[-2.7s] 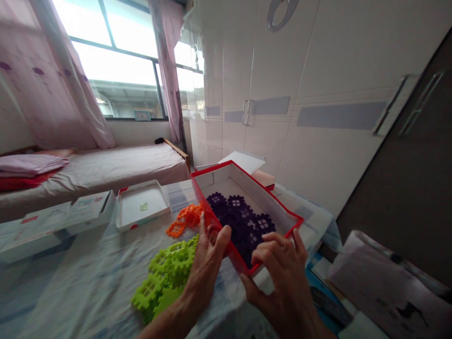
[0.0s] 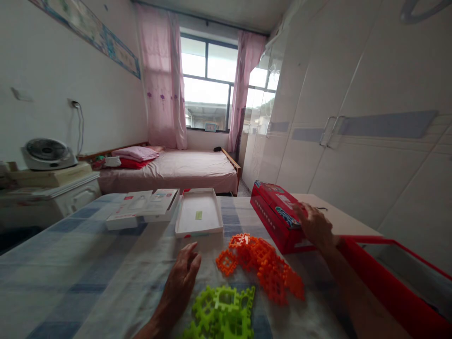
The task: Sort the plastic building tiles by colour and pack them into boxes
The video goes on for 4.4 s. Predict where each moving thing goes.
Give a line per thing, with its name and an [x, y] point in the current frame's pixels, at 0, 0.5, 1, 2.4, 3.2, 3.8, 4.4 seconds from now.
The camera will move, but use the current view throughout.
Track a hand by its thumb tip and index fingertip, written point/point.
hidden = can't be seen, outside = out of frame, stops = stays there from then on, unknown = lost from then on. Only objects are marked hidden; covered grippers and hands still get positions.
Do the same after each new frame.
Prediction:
large white lid with teal and red top: [198, 213] [198, 213] [198, 213] [196, 211] [208, 242] [210, 245] [211, 248]
left hand: [198, 255]/[197, 244] [200, 257]/[199, 246] [199, 257]/[200, 248] [179, 245]/[185, 242] [182, 257]/[188, 243] [184, 259]/[188, 239] [186, 261]/[190, 241]
right hand: [297, 206]/[299, 203] [284, 222]/[288, 208] [283, 222]/[277, 209] [212, 227]/[210, 231] [247, 264]/[254, 237] [257, 258]/[261, 246] [262, 257]/[264, 243]

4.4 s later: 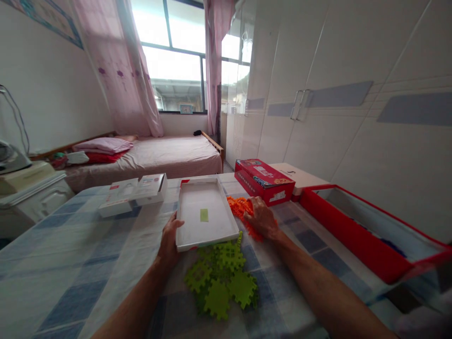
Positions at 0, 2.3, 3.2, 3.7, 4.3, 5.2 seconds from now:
large white lid with teal and red top: [205, 213] [389, 211] [386, 216] [384, 220] [380, 217] [316, 192]
left hand: [186, 222]/[186, 209] [196, 216]/[207, 215] [199, 217]/[210, 219] [198, 218]/[210, 220] [199, 217]/[210, 220] [161, 199]/[160, 185]
right hand: [247, 211]/[247, 202] [430, 236]/[431, 238] [427, 254]/[433, 262] [430, 257]/outside [404, 260]/[419, 243] [262, 215]/[259, 205]

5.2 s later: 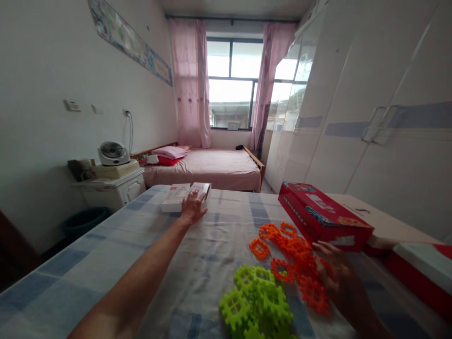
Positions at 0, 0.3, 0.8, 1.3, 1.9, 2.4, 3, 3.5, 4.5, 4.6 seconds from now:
small white box: [201, 196] [201, 196] [230, 220] [237, 234] [237, 232] [239, 233] stops
small flat white lid: [200, 190] [200, 191] [229, 213] [206, 214] [206, 232] stops
bunch of orange tiles: hidden hidden hidden hidden [301, 264] [320, 265] [244, 211] [238, 233] stops
bunch of orange tiles: hidden hidden hidden hidden hidden hidden hidden [269, 235] [269, 227] [268, 222]
left hand: [206, 208]/[207, 195] [201, 202]/[206, 202] [231, 237]/[234, 239] [192, 216]/[198, 208] [225, 234]/[221, 226] [230, 239]/[227, 229] [230, 238]/[229, 228] stops
right hand: [318, 261]/[313, 246] [316, 261]/[310, 248] [313, 259]/[312, 246] [301, 267]/[302, 247] [299, 270]/[294, 255] [320, 262]/[313, 256] [243, 213]/[239, 209] [260, 248]/[263, 225] [266, 237]/[269, 231] [265, 231]/[267, 226]

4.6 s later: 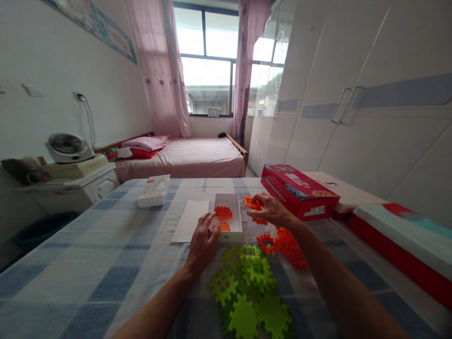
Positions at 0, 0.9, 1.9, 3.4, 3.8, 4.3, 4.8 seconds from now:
bunch of orange tiles: [252, 202] [224, 217] [224, 217] hidden hidden hidden hidden
bunch of orange tiles: hidden [273, 225] [271, 221] [227, 214] stops
orange square frame tile: [266, 243] [266, 243] [266, 243] [262, 238] [288, 232] hidden hidden
bunch of orange tiles: [292, 250] [292, 250] [292, 250] [292, 250] [292, 250] [293, 247] [263, 214]
left hand: [217, 224]/[217, 213] [218, 224]/[217, 212] [217, 224]/[217, 213] [225, 232]/[231, 226] [222, 229]/[227, 223] [219, 227]/[224, 220] [217, 223]/[219, 213]
right hand: [249, 212]/[251, 207] [266, 226]/[269, 210] [277, 222]/[271, 219] [265, 245]/[257, 229] [286, 229]/[284, 232] [290, 263]/[283, 235] [252, 217]/[254, 207]

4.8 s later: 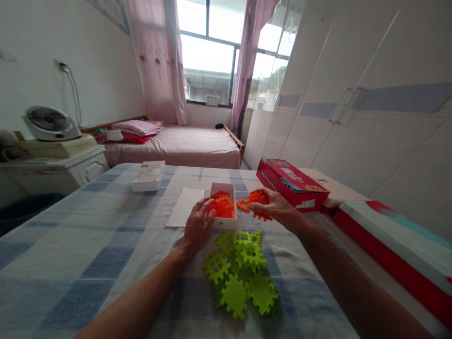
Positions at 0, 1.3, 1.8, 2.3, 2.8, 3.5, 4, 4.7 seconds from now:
bunch of orange tiles: [259, 202] [222, 205] [222, 205] [222, 205] [222, 205] [222, 205] [221, 200] [217, 200]
pair of orange frame tiles: [244, 204] [244, 204] [229, 187] [223, 196] [222, 194] hidden hidden hidden
left hand: [213, 210]/[216, 201] [213, 211]/[219, 209] [213, 211]/[218, 205] [214, 212]/[219, 205] [212, 209]/[217, 205] [215, 214]/[220, 206] [215, 213]/[219, 205] [220, 217]/[222, 203]
right hand: [249, 205]/[251, 196] [241, 208]/[239, 200] [229, 190]/[230, 183] [226, 198]/[224, 197] [223, 206]/[222, 208] [225, 198]/[220, 195] [226, 203]/[223, 206] [222, 208]/[215, 201]

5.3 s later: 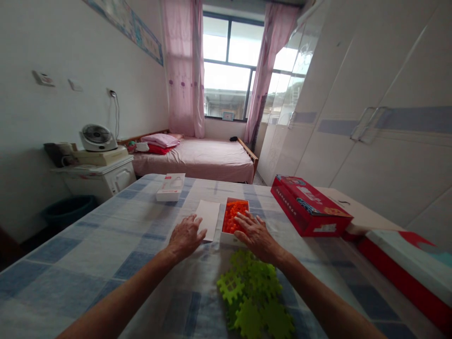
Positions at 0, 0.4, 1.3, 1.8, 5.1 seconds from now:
small white box: [235, 222] [235, 222] [235, 222] [235, 222] [371, 273]
small flat white lid: [207, 219] [207, 219] [206, 218] [203, 213] [396, 271]
left hand: [204, 229]/[202, 220] [203, 231]/[200, 220] [209, 236]/[203, 215] [203, 232]/[205, 225] [390, 301]/[356, 264]
right hand: [235, 233]/[233, 220] [246, 212]/[242, 203] [236, 228]/[234, 219] [240, 223]/[237, 223] [383, 278]/[393, 263]

